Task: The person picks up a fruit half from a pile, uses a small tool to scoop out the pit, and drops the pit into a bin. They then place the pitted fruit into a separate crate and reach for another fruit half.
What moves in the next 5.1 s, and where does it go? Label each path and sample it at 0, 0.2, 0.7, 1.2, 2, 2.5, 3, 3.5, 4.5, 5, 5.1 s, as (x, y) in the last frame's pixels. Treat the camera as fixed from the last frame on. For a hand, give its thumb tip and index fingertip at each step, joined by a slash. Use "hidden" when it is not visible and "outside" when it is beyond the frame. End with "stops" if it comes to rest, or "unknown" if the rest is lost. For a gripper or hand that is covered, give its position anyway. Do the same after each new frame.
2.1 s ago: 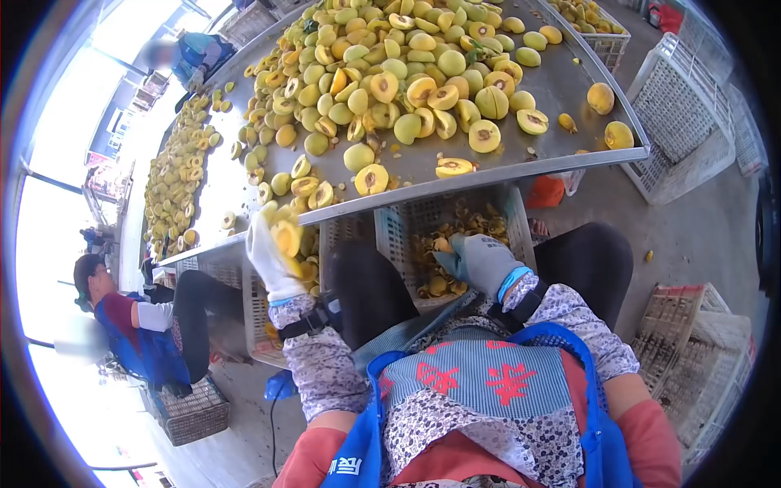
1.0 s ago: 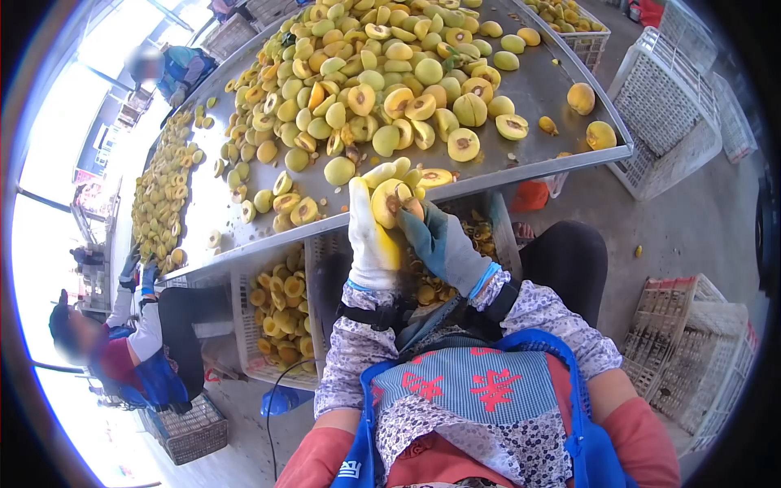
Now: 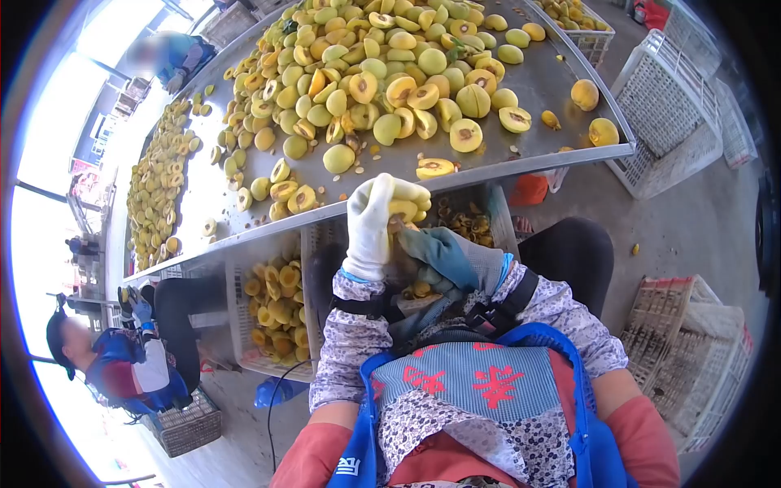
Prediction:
small pitting tool: (406, 228) (401, 233) (418, 250) (418, 217) (409, 200) (411, 204) (414, 204) (412, 216) (413, 224) (411, 231) (411, 232)
peach half: (402, 212) (400, 221) (329, 215) hidden hidden hidden hidden hidden hidden hidden hidden
peach half: (339, 159) (339, 159) (339, 159) (341, 152) (394, 186) (399, 188) (400, 189) (395, 200) (409, 202) stops
left hand: (387, 175)/(414, 195) (399, 182)/(420, 206) (292, 192)/(315, 187) (356, 155)/(326, 132) (369, 166)/(397, 159) (373, 169)/(401, 164) (367, 175)/(398, 162) (412, 195)/(401, 176) (393, 176)/(404, 173) (388, 175)/(410, 165) (393, 175)/(414, 166)
right hand: (402, 238)/(400, 263) (403, 243)/(414, 280) (410, 267)/(422, 267) (415, 230)/(430, 225) (404, 215)/(411, 206) (404, 216)/(411, 214) (403, 216)/(395, 226) (404, 221)/(401, 227) (397, 236)/(396, 263) (411, 215)/(419, 263) (412, 219)/(419, 266)

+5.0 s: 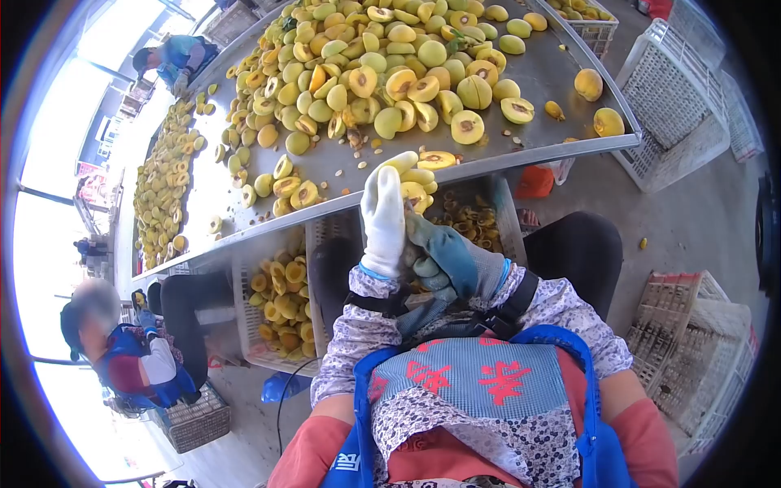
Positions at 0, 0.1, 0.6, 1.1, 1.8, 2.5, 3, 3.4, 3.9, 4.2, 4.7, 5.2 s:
small pitting tool: (412, 225) (411, 226) (409, 233) (407, 214) (405, 193) (411, 218) (401, 219) (423, 229) (410, 216) (405, 191) (411, 195) (409, 210)
peach half: (414, 196) (416, 196) (384, 197) hidden hidden hidden hidden hidden hidden hidden hidden hidden
peach half: (287, 187) (287, 187) (287, 187) (287, 187) (394, 184) (404, 200) (400, 204) (283, 243) hidden hidden hidden hidden
peach half: (304, 195) (304, 195) (304, 195) (304, 195) (304, 195) (304, 195) (304, 195) (304, 195) (325, 154) (365, 164) (395, 188) (402, 190)
left hand: (387, 169)/(410, 158) (392, 169)/(414, 160) (357, 164)/(384, 154) (272, 199)/(263, 216) (381, 164)/(392, 164) (380, 164)/(408, 173) (382, 162)/(403, 181) (261, 218)/(277, 219) (331, 155)/(312, 144) (355, 149)/(360, 140) (398, 179)/(393, 162) (376, 164)/(392, 164)
right hand: (410, 209)/(419, 258) (411, 213)/(420, 260) (405, 237)/(413, 268) (407, 219)/(407, 254) (398, 203)/(396, 207) (403, 218)/(403, 237) (407, 218)/(420, 264) (419, 240)/(430, 240) (406, 231)/(421, 226) (396, 207)/(401, 198) (403, 209)/(411, 202) (400, 216)/(403, 229)

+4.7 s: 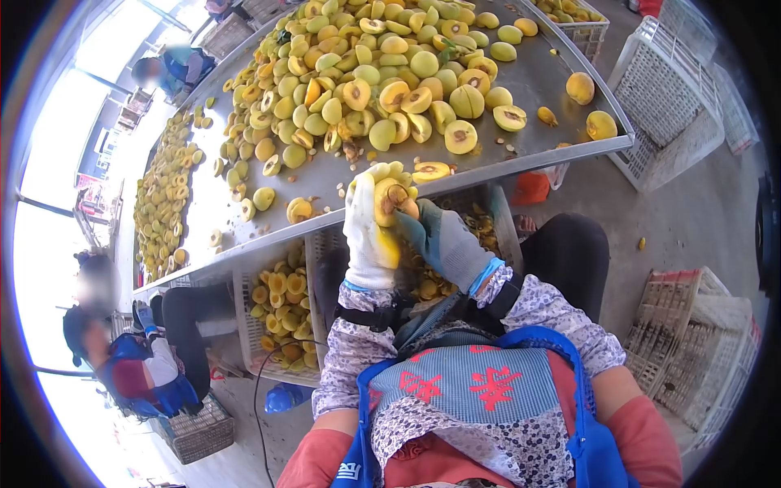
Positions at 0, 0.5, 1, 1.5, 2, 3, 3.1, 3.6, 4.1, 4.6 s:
small pitting tool: (406, 206) (405, 221) (396, 222) (407, 225) (396, 226) (400, 220) (402, 223) (410, 231) (408, 238) (405, 245)
peach half: (299, 210) (299, 210) (299, 210) (299, 210) (299, 210) (386, 205) (390, 207) (405, 213) (413, 215) (369, 212)
left hand: (393, 191)/(388, 175) (371, 177)/(386, 177) (374, 178)/(397, 185) (373, 175)/(381, 169) (245, 228)/(233, 235) (387, 195)/(386, 178) (388, 187)/(393, 182) (380, 179)/(409, 196) (397, 179)/(419, 206) (343, 173)/(363, 188)
right hand: (398, 220)/(407, 213) (396, 227)/(400, 240) (400, 225)/(407, 268) (418, 228)/(424, 274) (395, 235)/(403, 265) (398, 242)/(388, 223) (397, 241)/(392, 228) (396, 235)/(399, 256) (408, 229)/(421, 270) (407, 257)/(417, 285)

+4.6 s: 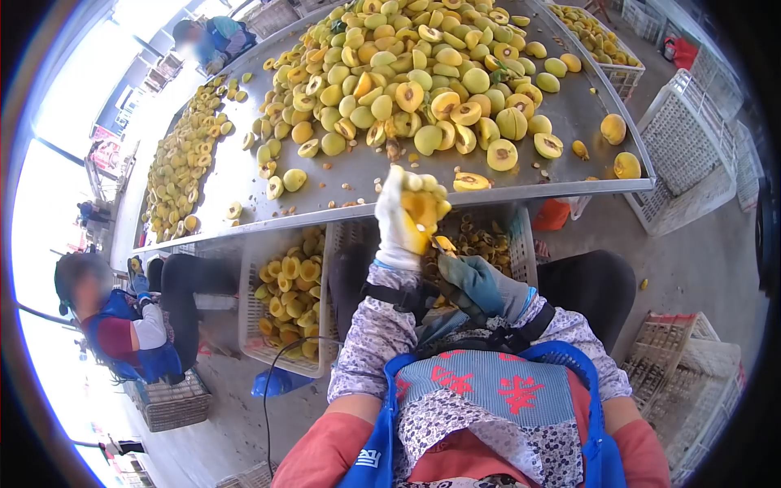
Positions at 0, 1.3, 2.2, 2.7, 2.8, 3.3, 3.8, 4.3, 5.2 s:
small pitting tool: (442, 246) (461, 215) (443, 206) (437, 222) (440, 227) (436, 227) (456, 250) (460, 238) (499, 204)
peach half: (376, 134) (380, 140) (432, 192) (436, 204) (436, 205) (435, 208) hidden hidden hidden
peach pit scraps: hidden hidden (411, 154) (411, 154) (411, 154) (411, 154) (411, 154) (410, 152) (449, 197)
left hand: (395, 167)/(413, 184) (385, 144)/(379, 128) (431, 181)/(427, 169) (401, 171)/(435, 177) (404, 167)/(441, 181) (407, 166)/(439, 181) (286, 214)/(272, 216) (417, 168)/(401, 134) (453, 193)/(455, 179)
right hand: (443, 258)/(446, 287) (458, 224)/(470, 222) (437, 217)/(440, 214) (433, 225)/(431, 242) (433, 230)/(426, 246) (443, 237)/(443, 279) (456, 260)/(467, 257) (460, 247)/(468, 246) (495, 214)/(505, 207)

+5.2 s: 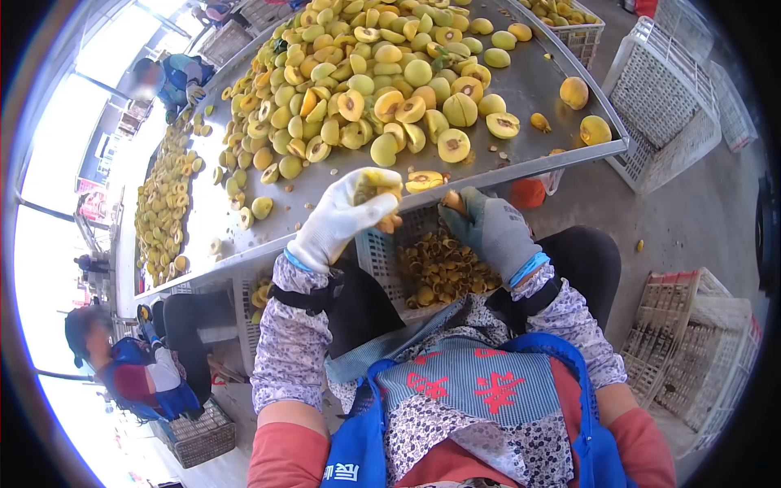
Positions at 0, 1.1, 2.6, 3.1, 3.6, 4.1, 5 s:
small pitting tool: (451, 200) (407, 198) hidden (414, 260) (426, 224) (421, 215) (394, 221)
peach half: (384, 149) (384, 185) (388, 214) (298, 242) hidden hidden hidden
peach half: hidden (395, 153) (395, 153) (395, 153) (395, 153) (370, 179) (365, 214)
left hand: (392, 202)/(398, 185) (393, 187)/(385, 158) (368, 191)/(398, 206) (261, 222)/(282, 217) (395, 156)/(366, 146) (363, 158)/(369, 157) (335, 188)/(365, 186)
right hand: (448, 211)/(460, 201) (405, 218)/(397, 210) (370, 234)/(382, 280) (411, 271)/(427, 264) (433, 238)/(445, 232) (415, 229)/(414, 241) (377, 233)/(379, 223)

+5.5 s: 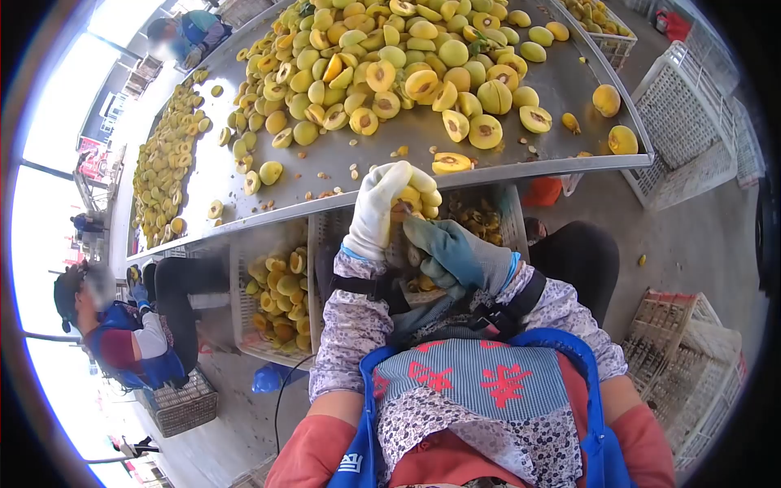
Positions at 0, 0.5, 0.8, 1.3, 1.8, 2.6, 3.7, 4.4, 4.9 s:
small pitting tool: (410, 215) (408, 221) (426, 218) (495, 168) (512, 159) (457, 173) (428, 214) (431, 220) (428, 221)
peach half: (406, 201) (403, 197) (258, 245) hidden hidden hidden hidden hidden hidden
peach half: (451, 162) (451, 162) (451, 162) (451, 162) (467, 159) (417, 167) (422, 191) (428, 203) (425, 200)
left hand: (406, 165)/(428, 187) (376, 157)/(407, 161) (244, 224)/(250, 216) (454, 147)/(424, 145) (479, 160)/(465, 142) (402, 146)/(418, 137) (405, 164)/(432, 171) (403, 174)/(430, 181) (414, 172)/(434, 181)
right hand: (413, 221)/(412, 258) (419, 230)/(420, 274) (430, 231)/(433, 274) (484, 170)/(473, 192) (498, 163)/(490, 162) (447, 187)/(454, 176) (415, 226)/(412, 220) (415, 232)/(415, 226) (413, 229)/(405, 230)

